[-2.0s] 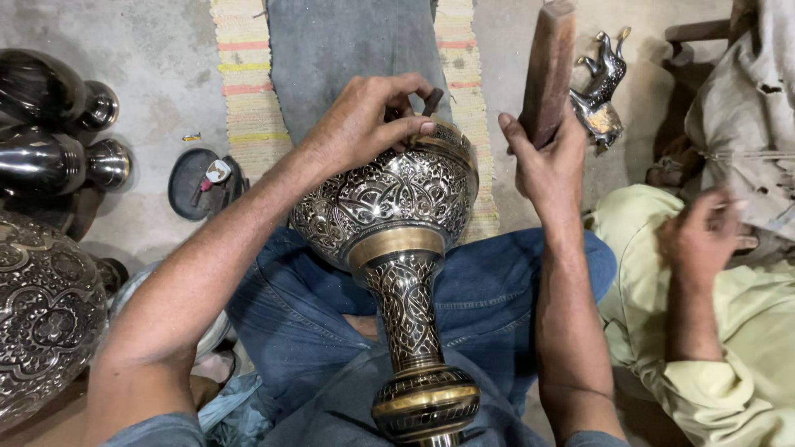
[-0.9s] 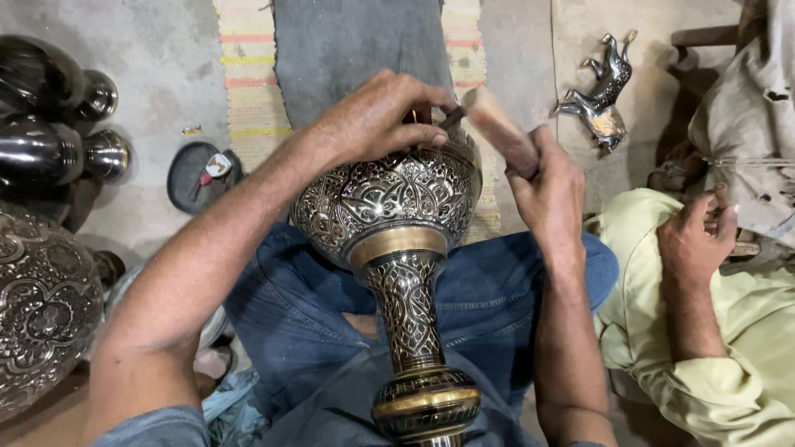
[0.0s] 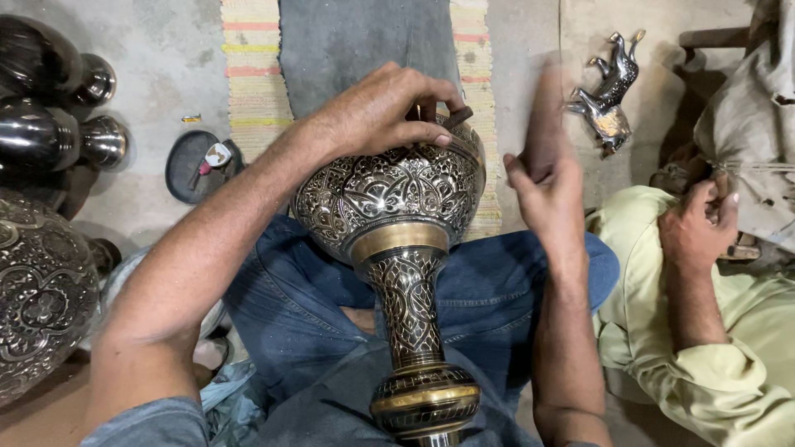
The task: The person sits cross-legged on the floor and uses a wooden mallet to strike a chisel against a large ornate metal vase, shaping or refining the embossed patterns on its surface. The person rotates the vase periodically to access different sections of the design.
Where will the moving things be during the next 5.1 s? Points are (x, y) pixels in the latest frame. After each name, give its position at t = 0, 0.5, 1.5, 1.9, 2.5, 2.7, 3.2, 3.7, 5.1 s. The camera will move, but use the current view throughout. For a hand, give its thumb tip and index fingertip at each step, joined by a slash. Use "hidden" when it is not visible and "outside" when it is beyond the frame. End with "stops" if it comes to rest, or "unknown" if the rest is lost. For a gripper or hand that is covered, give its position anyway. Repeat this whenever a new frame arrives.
wooden mallet stick: (544, 122) (513, 140) (513, 124) (514, 124) (501, 135) (501, 137) (536, 117) (496, 142) (501, 79)
short dark metal chisel: (455, 120) (452, 122) (442, 113) (447, 121) (446, 124) (446, 123) (446, 124) (443, 130) (402, 114)
left hand: (444, 145)/(455, 113) (440, 146)/(453, 114) (434, 137)/(443, 105) (437, 140)/(448, 108) (434, 146)/(448, 115) (436, 144)/(448, 112) (435, 147)/(446, 116) (431, 154)/(445, 121) (413, 123)/(401, 111)
right hand: (511, 165)/(529, 147) (512, 169)/(531, 148) (505, 151)/(528, 132) (509, 152)/(528, 133) (502, 165)/(521, 142) (504, 166)/(523, 144) (501, 160)/(522, 149) (500, 169)/(521, 151) (511, 92)/(518, 69)

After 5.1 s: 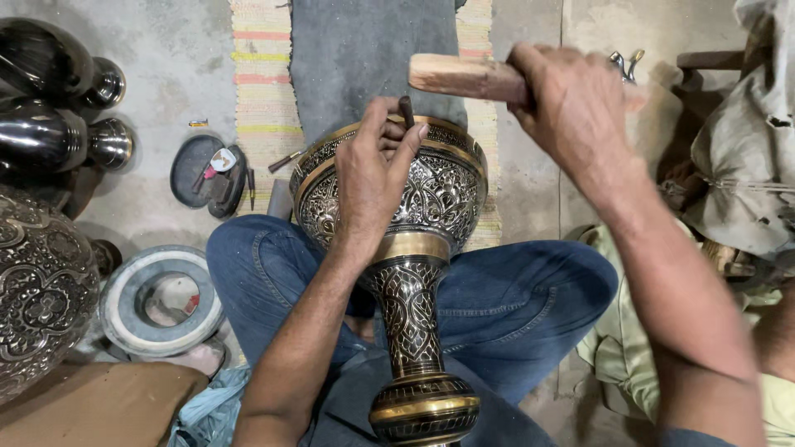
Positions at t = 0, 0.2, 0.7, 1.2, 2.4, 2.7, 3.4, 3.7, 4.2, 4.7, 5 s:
wooden mallet stick: (509, 83) (509, 49) (505, 67) (518, 78) (522, 82) (508, 67) (530, 88) (511, 76) (518, 49) (508, 52) (515, 76)
short dark metal chisel: (407, 117) (410, 116) (413, 116) (413, 123) (420, 124) (421, 120) (427, 126) (425, 118) (424, 114) (429, 118) (349, 108)
left hand: (418, 126)/(406, 113) (419, 125)/(406, 115) (419, 129)/(407, 115) (418, 130)/(407, 118) (428, 133)/(411, 128) (426, 135)/(410, 120) (429, 140)/(413, 127) (425, 130)/(412, 112) (429, 129)/(417, 121) (435, 137)/(421, 127) (366, 124)/(356, 112)
right hand: (519, 96)/(527, 74) (518, 78)/(528, 48) (516, 82)/(521, 54) (525, 87)/(523, 55) (526, 91)/(530, 62) (527, 95)/(534, 66) (529, 103)/(534, 70) (532, 101)/(543, 72) (527, 83)/(535, 47) (523, 89)/(525, 61) (524, 113)/(536, 79)

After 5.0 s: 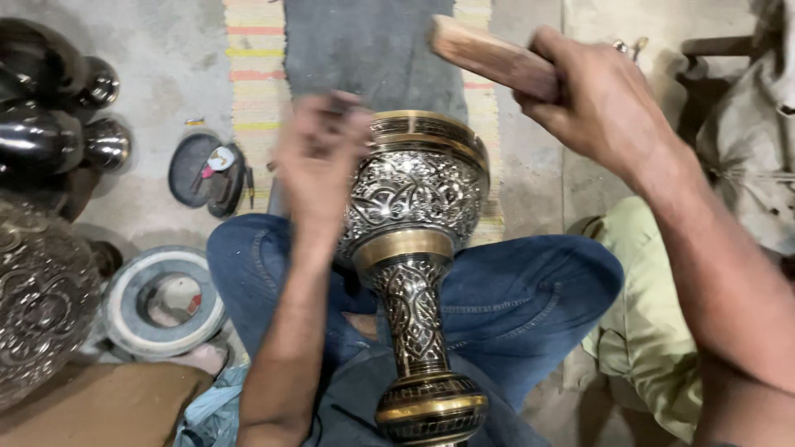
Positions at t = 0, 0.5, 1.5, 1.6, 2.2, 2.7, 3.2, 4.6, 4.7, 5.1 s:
wooden mallet stick: (515, 68) (558, 113) (543, 115) (543, 116) (516, 118) (497, 118) (509, 54) (525, 34) (526, 41) (540, 60)
short dark metal chisel: (340, 109) (262, 139) (286, 134) stops
metal chisel with flared head: (283, 158) (283, 158) (242, 155) (232, 151) (244, 175) (426, 134) (465, 118) stops
left hand: (361, 122)/(351, 109) (291, 149)/(277, 142) (268, 148)/(262, 141) (266, 142)/(257, 134) (336, 124)/(322, 90) (423, 118)/(408, 97) (436, 125)/(417, 107) (437, 127)/(423, 118) stops
right hand: (525, 107)/(538, 71) (528, 137)/(540, 134) (519, 140)/(534, 133) (519, 140)/(532, 127) (503, 148)/(524, 135) (495, 147)/(509, 125) (518, 61)/(520, 39) (532, 70)/(540, 35) (533, 66)/(537, 30) (545, 65)/(543, 38)

